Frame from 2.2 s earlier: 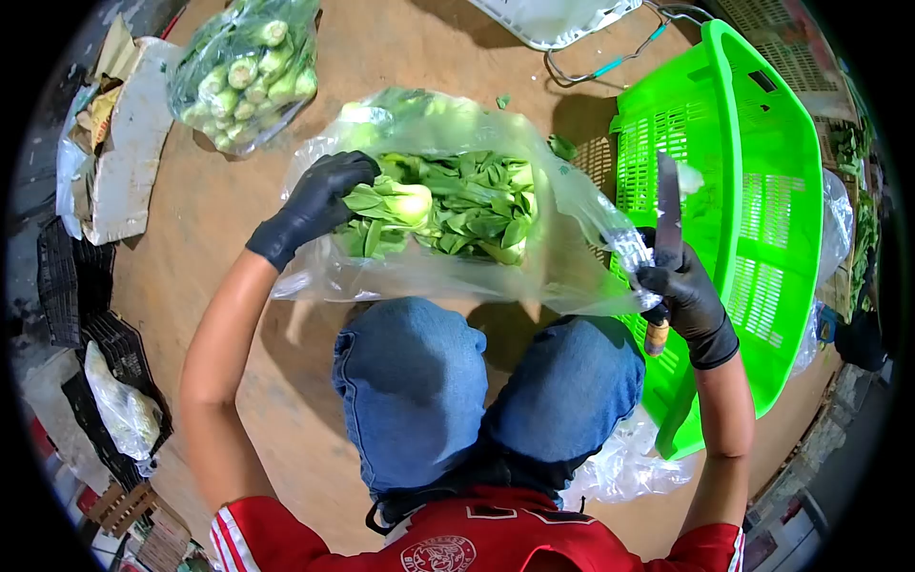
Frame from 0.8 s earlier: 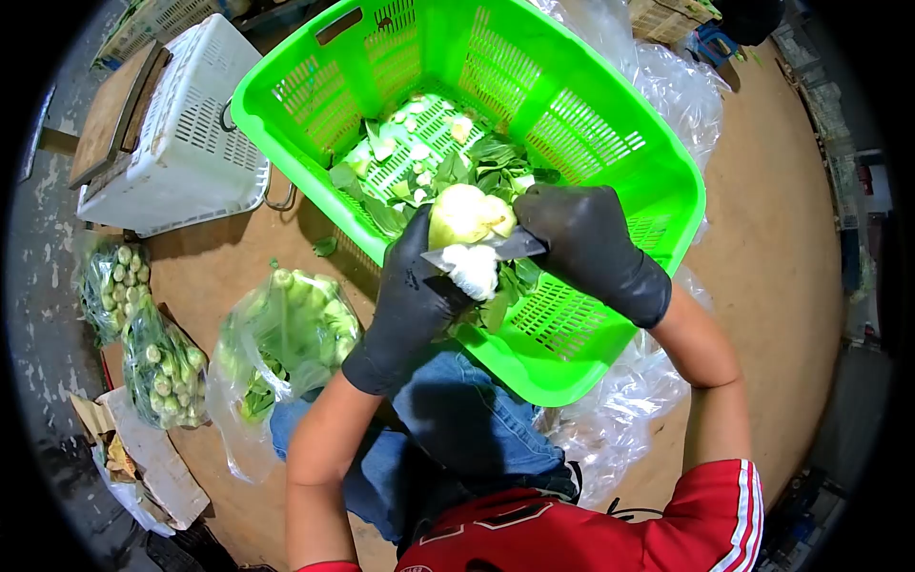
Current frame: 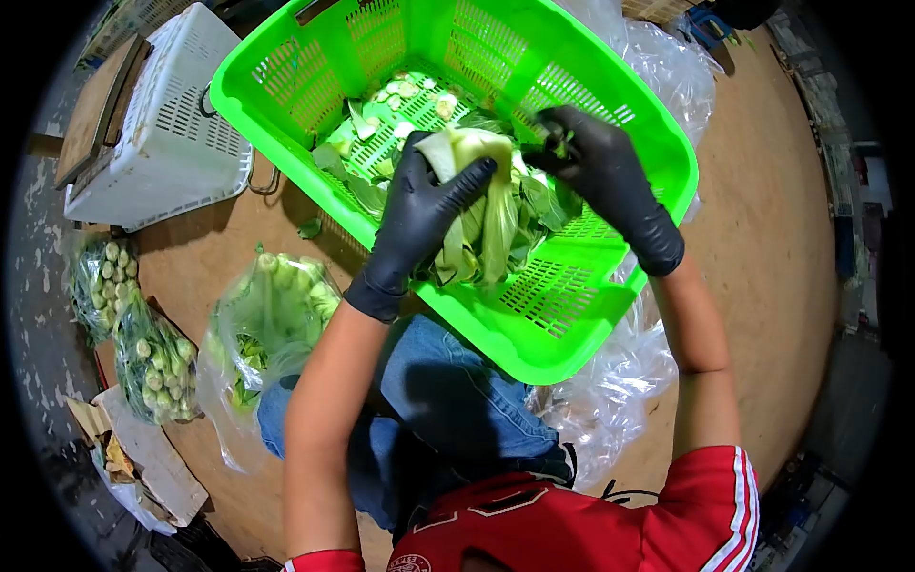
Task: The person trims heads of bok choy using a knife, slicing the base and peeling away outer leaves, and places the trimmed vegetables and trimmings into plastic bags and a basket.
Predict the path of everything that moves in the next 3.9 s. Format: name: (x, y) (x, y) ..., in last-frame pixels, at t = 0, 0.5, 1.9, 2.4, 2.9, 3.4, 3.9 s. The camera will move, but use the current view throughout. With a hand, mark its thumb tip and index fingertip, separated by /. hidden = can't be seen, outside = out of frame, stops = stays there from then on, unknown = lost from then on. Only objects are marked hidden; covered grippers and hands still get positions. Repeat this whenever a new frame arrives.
knife with wooden handle: (555, 136) (589, 126) (282, 292) (361, 338) (408, 300) (474, 249) (507, 205)
head of bok choy: (475, 193) (588, 216) hidden hidden hidden hidden hidden
head of bok choy: hidden hidden hidden hidden (188, 403) (423, 245) (455, 248)
left hand: (487, 166)/(464, 146) (440, 131)/(415, 120) (315, 314)/(311, 307) (316, 340)/(310, 319) (208, 392)/(194, 333) (453, 275)/(406, 200) (480, 266)/(437, 205)
right hand: (531, 167)/(543, 113) (588, 158)/(557, 153) (277, 326)/(275, 307) (326, 356)/(327, 355) (357, 327)/(344, 304) (486, 246)/(503, 222) (500, 207)/(521, 203)

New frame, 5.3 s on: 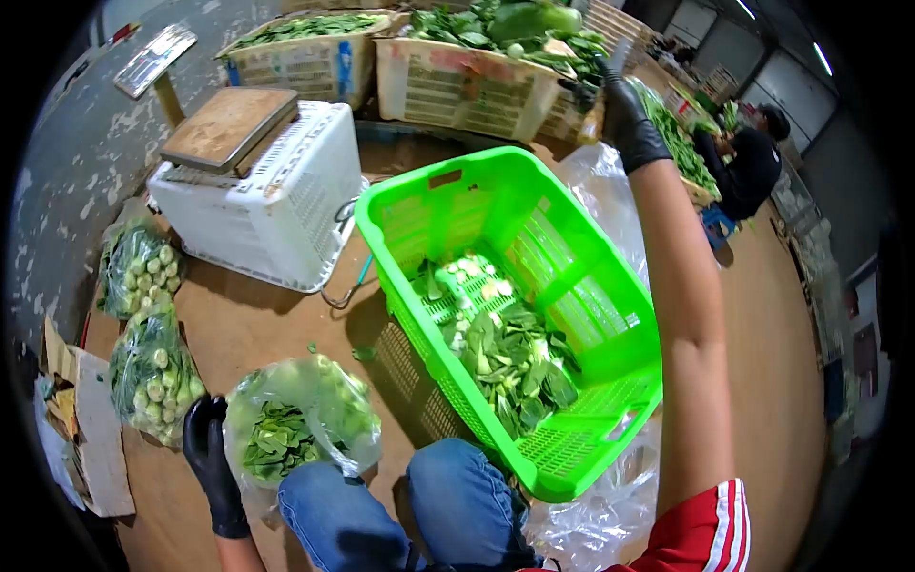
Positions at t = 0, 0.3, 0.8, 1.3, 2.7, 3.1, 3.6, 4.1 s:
knife with wooden handle: (608, 83) (365, 375) (339, 436) (352, 430) (556, 349) (545, 344) (561, 340) (536, 373)
head of bok choy: hidden hidden hidden hidden (505, 401) (507, 376) (487, 377) (492, 372)
left hand: (214, 422)/(206, 399) (253, 474)/(257, 467) (345, 427)/(348, 414) (374, 417)/(371, 405) (530, 382)/(531, 378) (521, 376)/(514, 349) (493, 353)/(503, 347) (491, 359)/(488, 328)
right hand: (592, 72)/(574, 81) (353, 384)/(356, 388) (342, 467)/(325, 414) (340, 453)/(348, 417) (540, 386)/(528, 353) (522, 365)/(530, 341) (548, 352)/(544, 342) (509, 385)/(511, 361)

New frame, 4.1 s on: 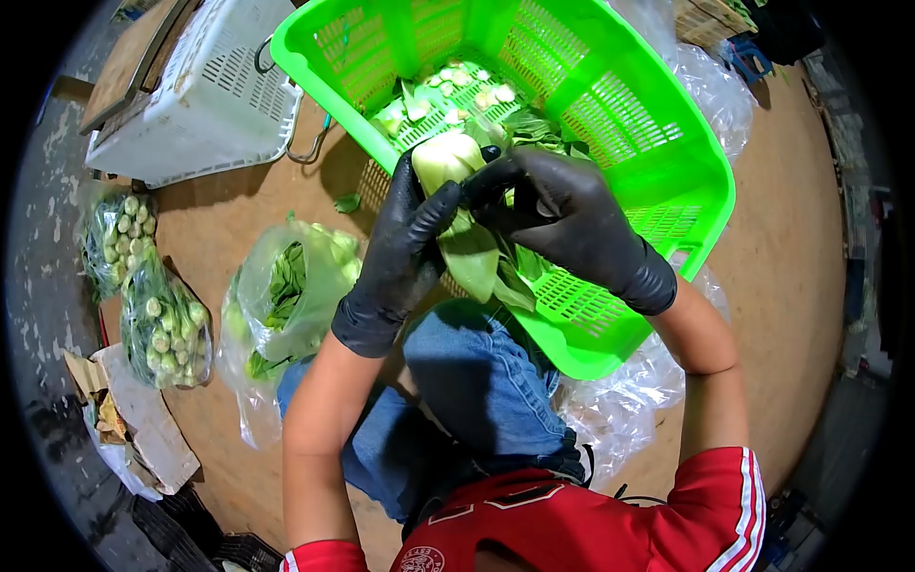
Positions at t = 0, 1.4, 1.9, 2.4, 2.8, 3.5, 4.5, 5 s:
knife with wooden handle: (540, 203) (304, 193) (251, 317) (269, 321) (303, 313) (314, 326) (231, 160) (757, 67)
open clear plastic bag of bok choy: (286, 307) (286, 307) (294, 318) (300, 318) (306, 315) (283, 338) (284, 323) (284, 323)
head of bok choy: hidden hidden hidden hidden hidden (270, 362) (165, 250) (743, 139)
left hand: (455, 185)/(452, 135) (268, 356)/(274, 347) (317, 340)/(316, 340) (323, 311)/(332, 297) (251, 322)/(247, 311) (250, 380)/(244, 355) (120, 277)/(181, 177) (849, 276)/(614, 47)
right hand: (496, 228)/(494, 185) (276, 218)/(303, 212) (258, 352)/(267, 326) (282, 360)/(270, 322) (308, 342)/(318, 336) (321, 380)/(327, 357) (178, 322)/(207, 147) (781, 101)/(708, 22)

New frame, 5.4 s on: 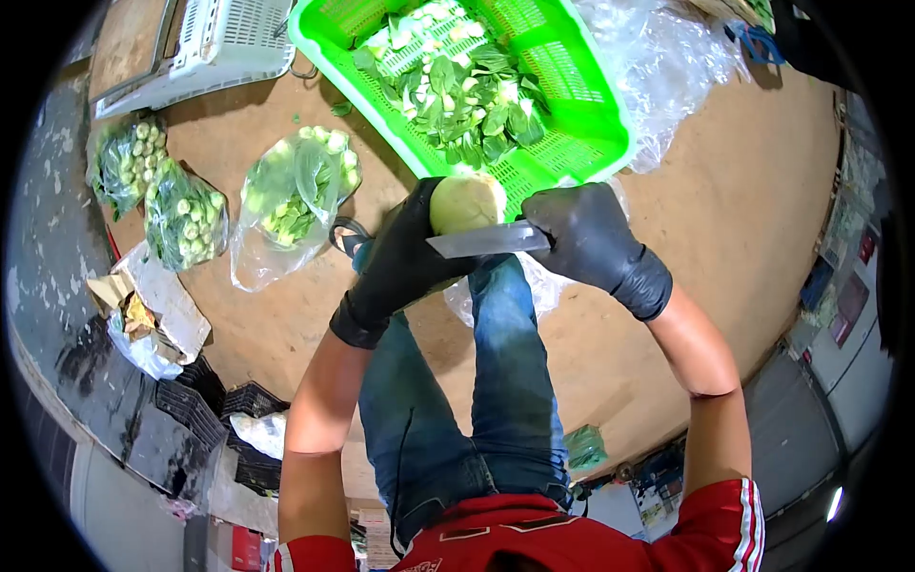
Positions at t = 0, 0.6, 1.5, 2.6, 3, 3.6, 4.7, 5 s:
knife with wooden handle: (518, 237) (573, 126) (533, 109) (623, 144) (558, 115) (587, 111) (292, 204) (302, 199)
open clear plastic bag of bok choy: (293, 197) (293, 197) (293, 197) (293, 197) (293, 197) (293, 197) (308, 200) (314, 197)
head of bok choy: (466, 212) (510, 177) (501, 180) (470, 184) (532, 189) (559, 181) hidden hidden
left hand: (483, 256)/(461, 186) (528, 181)/(509, 139) (496, 115)/(507, 115) (413, 133)/(450, 127) (507, 159)/(493, 128) (374, 209)/(378, 195) (282, 211)/(282, 210) (285, 220)/(279, 212)
right hand: (529, 232)/(538, 225) (550, 171)/(533, 107) (501, 141)/(514, 110) (594, 164)/(603, 122) (533, 141)/(530, 117) (579, 110)/(558, 110) (287, 212)/(296, 216) (297, 209)/(302, 211)

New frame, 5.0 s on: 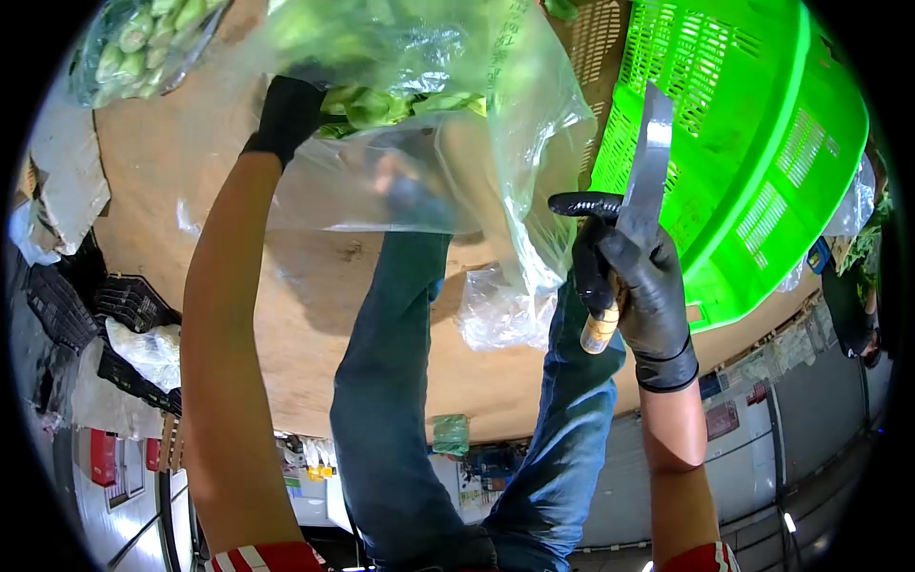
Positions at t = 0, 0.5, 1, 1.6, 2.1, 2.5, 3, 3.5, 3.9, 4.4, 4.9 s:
knife with wooden handle: (638, 222) outside (814, 395) (793, 397) (822, 421) hidden hidden (556, 266) (535, 265) (615, 321) (792, 549)
open clear plastic bag of bok choy: (422, 93) (385, 70) (385, 70) (385, 70) (385, 70) (385, 70) (385, 70) (385, 70) (395, 105) (372, 92) (377, 68)
head of bok choy: (343, 93) outside (789, 460) (799, 438) (799, 432) hidden hidden hidden hidden hidden hidden
head of bok choy: hidden hidden hidden hidden hidden hidden hidden hidden (320, 114) (329, 126) outside
left hand: (331, 95)/(328, 74) outside (780, 483)/(800, 432) (784, 455)/(812, 424) (848, 387)/(844, 365) (791, 457)/(810, 433) (507, 429)/(502, 391) (296, 126)/(301, 94) (302, 134)/(297, 109) (322, 148)/(309, 116) unknown

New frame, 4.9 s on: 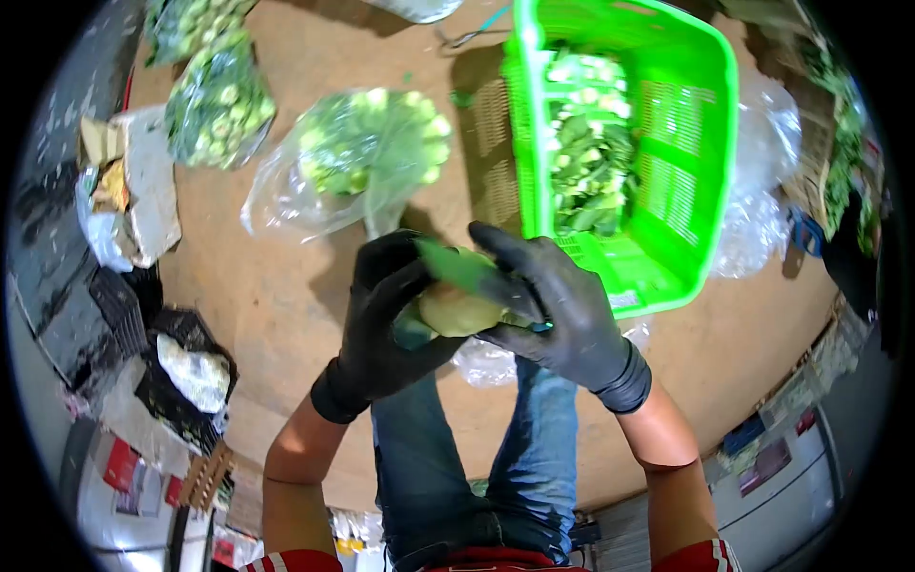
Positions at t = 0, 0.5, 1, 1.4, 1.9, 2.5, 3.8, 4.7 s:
knife with wooden handle: (512, 293) (703, 332) (687, 347) (717, 347) (715, 328) (742, 309) (398, 203) (435, 245)
open clear plastic bag of bok choy: (357, 154) (357, 154) (357, 154) (357, 154) (357, 154) (357, 154) (361, 161) (355, 173)
head of bok choy: (457, 303) (649, 366) (676, 364) (681, 359) (673, 365) (674, 356) hidden hidden
left hand: (464, 331)/(440, 259) (643, 395)/(662, 337) (678, 387)/(683, 340) (689, 380)/(691, 318) (696, 371)/(693, 326) (689, 361)/(690, 314) (319, 171)/(322, 163) (339, 198)/(320, 170)
right hand: (491, 331)/(492, 236) (691, 340)/(697, 318) (686, 360)/(690, 355) (694, 367)/(709, 326) (701, 354)/(705, 317) (715, 330)/(737, 283) (381, 209)/(391, 193) (415, 258)/(411, 241)

